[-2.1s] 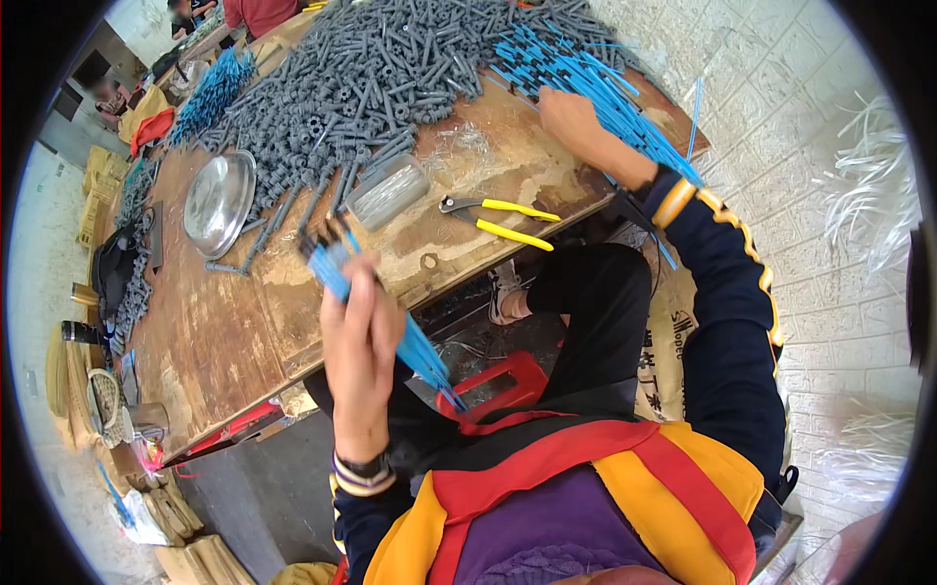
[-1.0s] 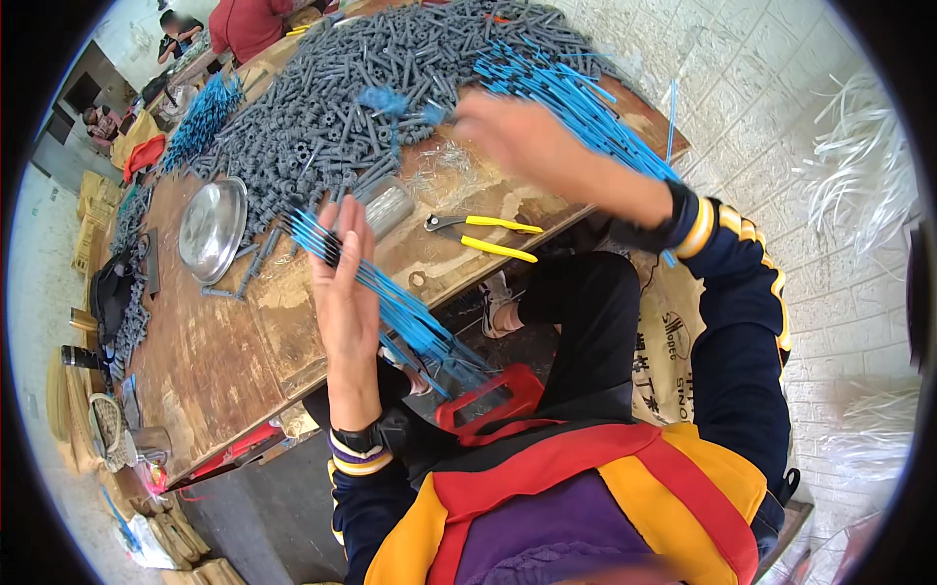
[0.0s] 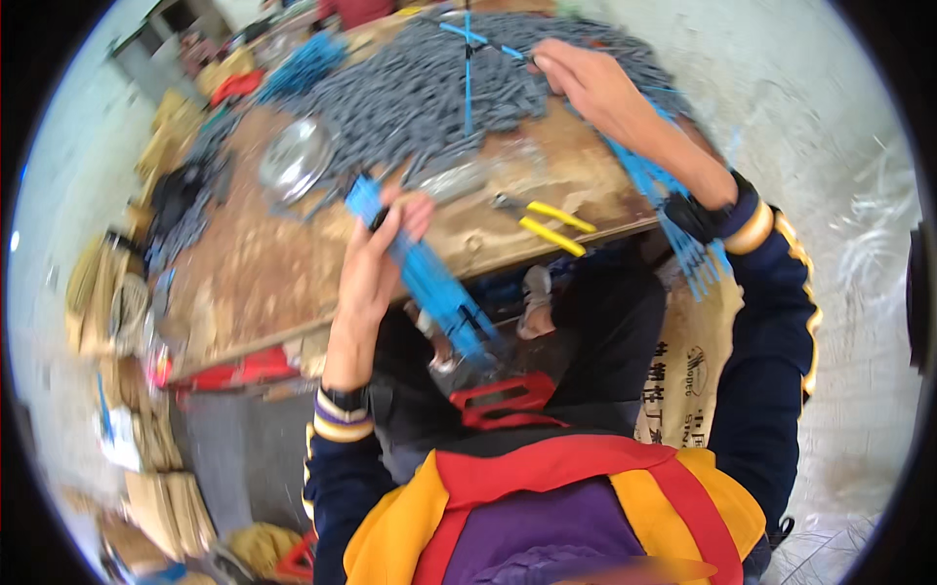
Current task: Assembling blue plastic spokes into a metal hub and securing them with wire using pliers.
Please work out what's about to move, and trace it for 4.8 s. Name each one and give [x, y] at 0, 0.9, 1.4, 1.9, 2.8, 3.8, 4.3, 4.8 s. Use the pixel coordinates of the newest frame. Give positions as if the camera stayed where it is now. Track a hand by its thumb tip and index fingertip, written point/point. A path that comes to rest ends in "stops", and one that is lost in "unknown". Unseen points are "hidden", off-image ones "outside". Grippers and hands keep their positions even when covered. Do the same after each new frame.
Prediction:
bundle of blue plastic spokes with black tips: [420, 271] [457, 309] [440, 269] [468, 347] [470, 352] [475, 353] stops
left hand: [392, 210]/[398, 190] [475, 302]/[484, 288] [455, 269]/[467, 252] [478, 340]/[492, 333] [479, 344]/[492, 337] [485, 345]/[499, 340] [490, 347]/[506, 340] [483, 340]/[507, 340]
right hand: [544, 62]/[540, 63] [461, 167]/[458, 160] [455, 163]/[456, 158] [506, 322]/[478, 309] [498, 326]/[484, 310] [503, 319]/[499, 311] stops

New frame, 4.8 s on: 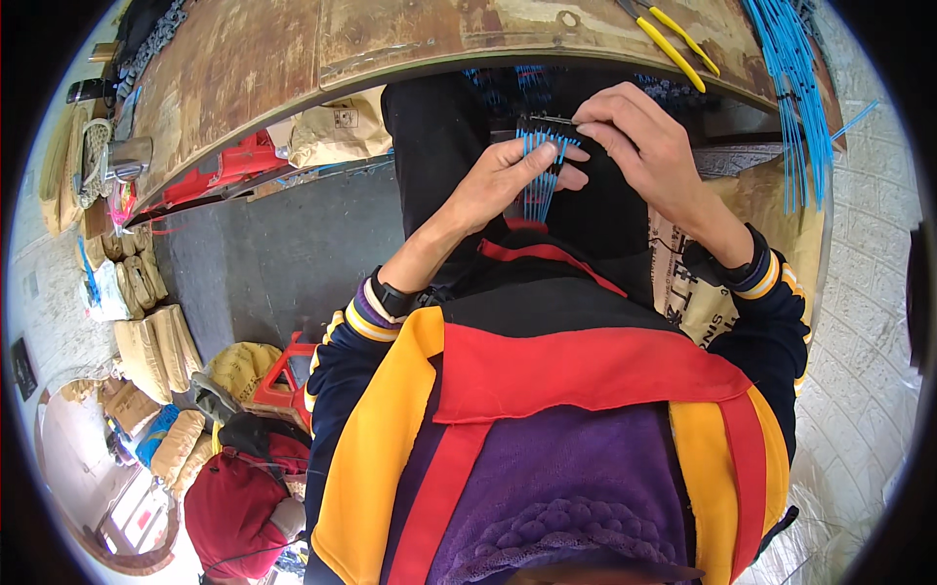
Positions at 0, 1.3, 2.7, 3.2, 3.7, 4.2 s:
bundle of blue plastic spokes with black tips: [543, 161] [537, 49] [541, 33] [538, 30] stops
thin metal wire: [552, 121] [542, 65] [537, 42] [532, 35] [523, 24] [522, 20]
thin metal wire: hidden [610, 14] outside outside outside outside
left hand: [553, 147]/[579, 157] [565, 79]/[583, 67] [568, 68]/[588, 56] [563, 63]/[582, 48] [562, 55]/[581, 45] [559, 52]/[578, 40]
right hand: [594, 128]/[588, 115] [635, 30]/[618, 8] [655, 24]/outside [634, 12]/outside outside outside

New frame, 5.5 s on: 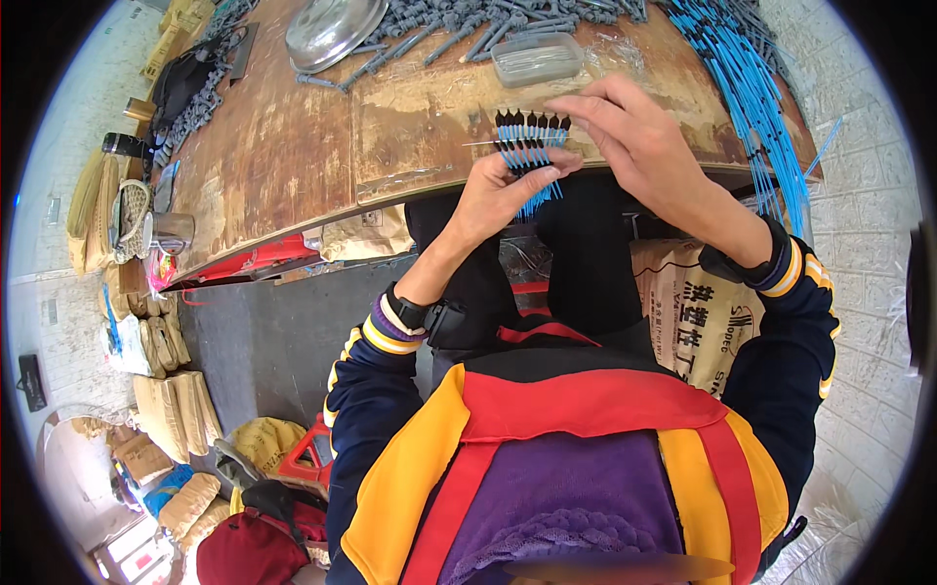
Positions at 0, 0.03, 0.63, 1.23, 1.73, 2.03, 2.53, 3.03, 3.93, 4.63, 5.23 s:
bundle of blue plastic spokes with black tips: [531, 152] [531, 152] [532, 151] [534, 150] [538, 152] [539, 155] [542, 161] [523, 131] [507, 201] [483, 153] [502, 170]
thin metal wire: [521, 140] [521, 140] [524, 141] [528, 142] [531, 144] [534, 146] [537, 148] [526, 182] [505, 241] [530, 215] [551, 193]
thin metal wire: [552, 113] [552, 112] [550, 114] [548, 113] [569, 117] [572, 116] [580, 127] hidden hidden hidden hidden
right hand: [597, 124]/[562, 104] [598, 124]/[561, 103] [590, 121]/[556, 102] [606, 133]/[558, 105] [609, 120]/[580, 96] [628, 121]/[610, 102] [631, 134]/[619, 114] [572, 67]/[517, 67] [564, 171]/[510, 188] [456, 115]/[456, 109] [505, 214]/[487, 194]

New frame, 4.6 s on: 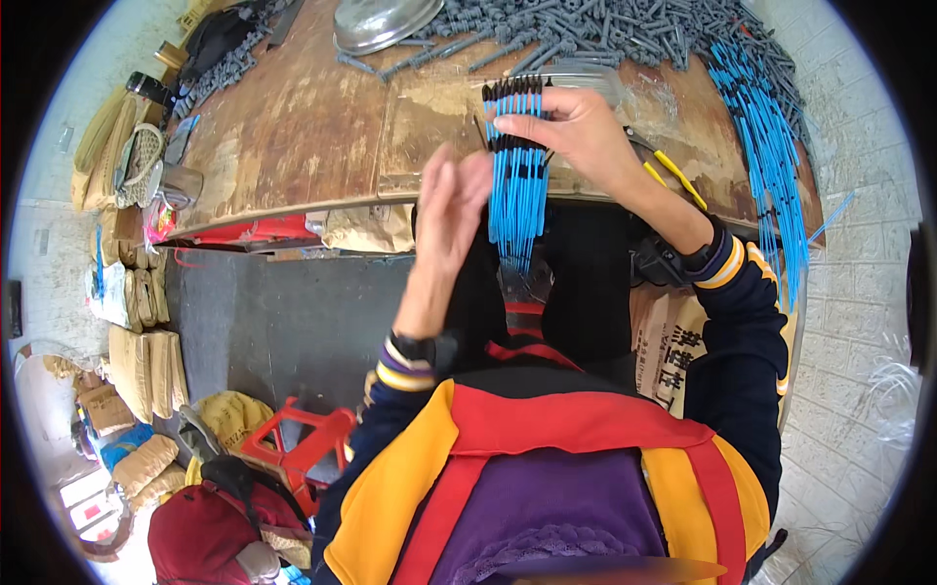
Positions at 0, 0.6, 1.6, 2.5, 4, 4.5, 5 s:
bundle of blue plastic spokes with black tips: [517, 168] [528, 188] [522, 187] stops
thin metal wire: [547, 237] [571, 219] [565, 219] [568, 221] hidden hidden hidden
thin metal wire: hidden hidden hidden [547, 129] [520, 126] stops
left hand: [468, 168]/[474, 150] [529, 210]/[547, 169] [532, 214]/[545, 176] [521, 220]/[549, 174] [538, 222]/[555, 167] [538, 218]/[555, 166] [538, 228]/[555, 166]
right hand: [500, 126]/[498, 119] [526, 232]/[512, 210] [576, 121]/[561, 110] [572, 141]/[553, 125] [545, 132]/[522, 118] [544, 128]/[519, 114] [551, 129]/[527, 117]

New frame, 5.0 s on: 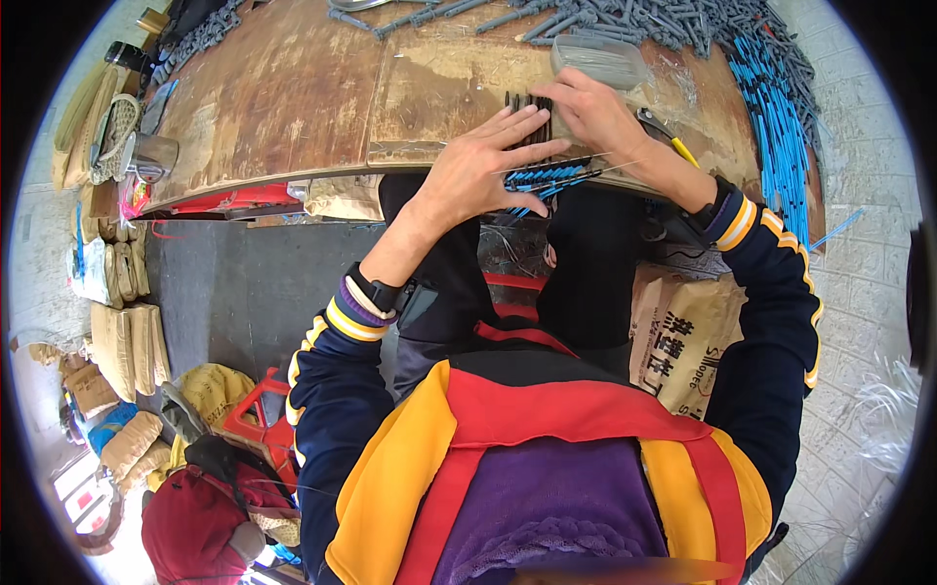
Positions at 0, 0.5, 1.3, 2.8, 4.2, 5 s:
bundle of blue plastic spokes with black tips: [534, 158] [532, 158] [532, 158] [562, 203] [560, 191] [555, 197]
thin metal wire: [534, 98] [531, 99] [533, 98] [565, 139] [543, 120] [550, 122]
gray plastic hub: hidden hidden hidden hidden [502, 86] [523, 105]
left hand: [544, 209]/[569, 145] [539, 206]/[568, 145] [543, 195]/[560, 152] [537, 168]/[529, 136] [510, 104]/[506, 78] [503, 107]/[519, 91]
right hand: [565, 104]/[539, 89] [556, 104]/[532, 89] [566, 106]/[550, 87] [539, 201]/[532, 180] [538, 188]/[531, 169] [533, 185]/[524, 171]

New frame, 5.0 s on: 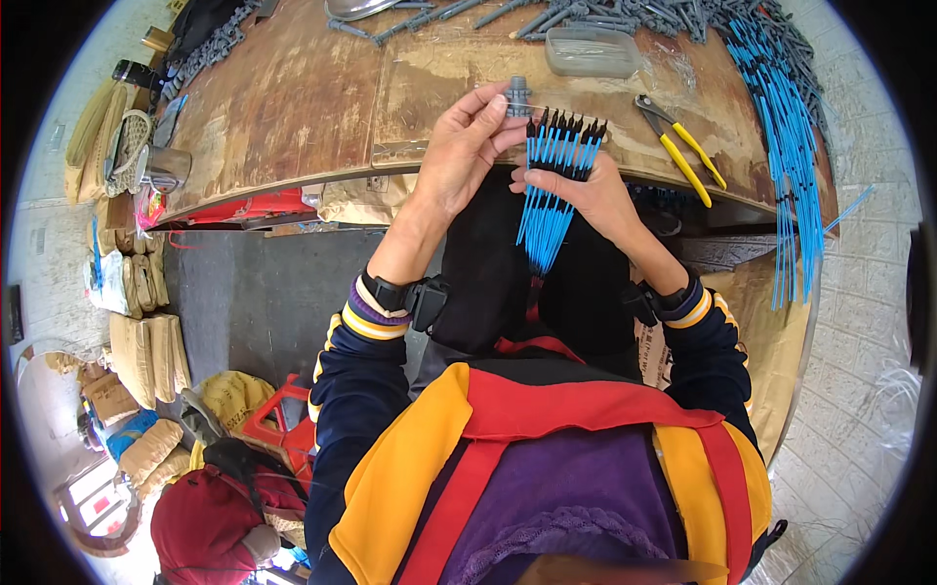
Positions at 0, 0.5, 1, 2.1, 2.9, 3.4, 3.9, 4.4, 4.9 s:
bundle of blue plastic spokes with black tips: [556, 187] [552, 183] [547, 182] [544, 188] [540, 183] [539, 183] [540, 186] [532, 185] [528, 183]
thin metal wire: [545, 113] [545, 111] [541, 106] [539, 112] [530, 107] [538, 107] [533, 109] [525, 107] [522, 108]
gray plastic hub: [517, 98] [517, 101] [510, 100] [511, 102] [497, 99] [508, 100] [515, 103] [506, 106] [499, 105]
left hand: [497, 101]/[513, 85] [495, 102]/[509, 86] [486, 99]/[504, 86] [514, 126]/[498, 87] [501, 121]/[488, 89] [506, 121]/[499, 91] [508, 120]/[507, 90] [490, 118]/[505, 90] [481, 119]/[496, 93]
right hand: [533, 176]/[524, 164] [530, 173]/[520, 159] [523, 171]/[514, 160] [520, 173]/[513, 166] [538, 167]/[544, 154] [538, 167]/[538, 152] [540, 168]/[534, 154] [532, 173]/[518, 157] [526, 174]/[512, 156]

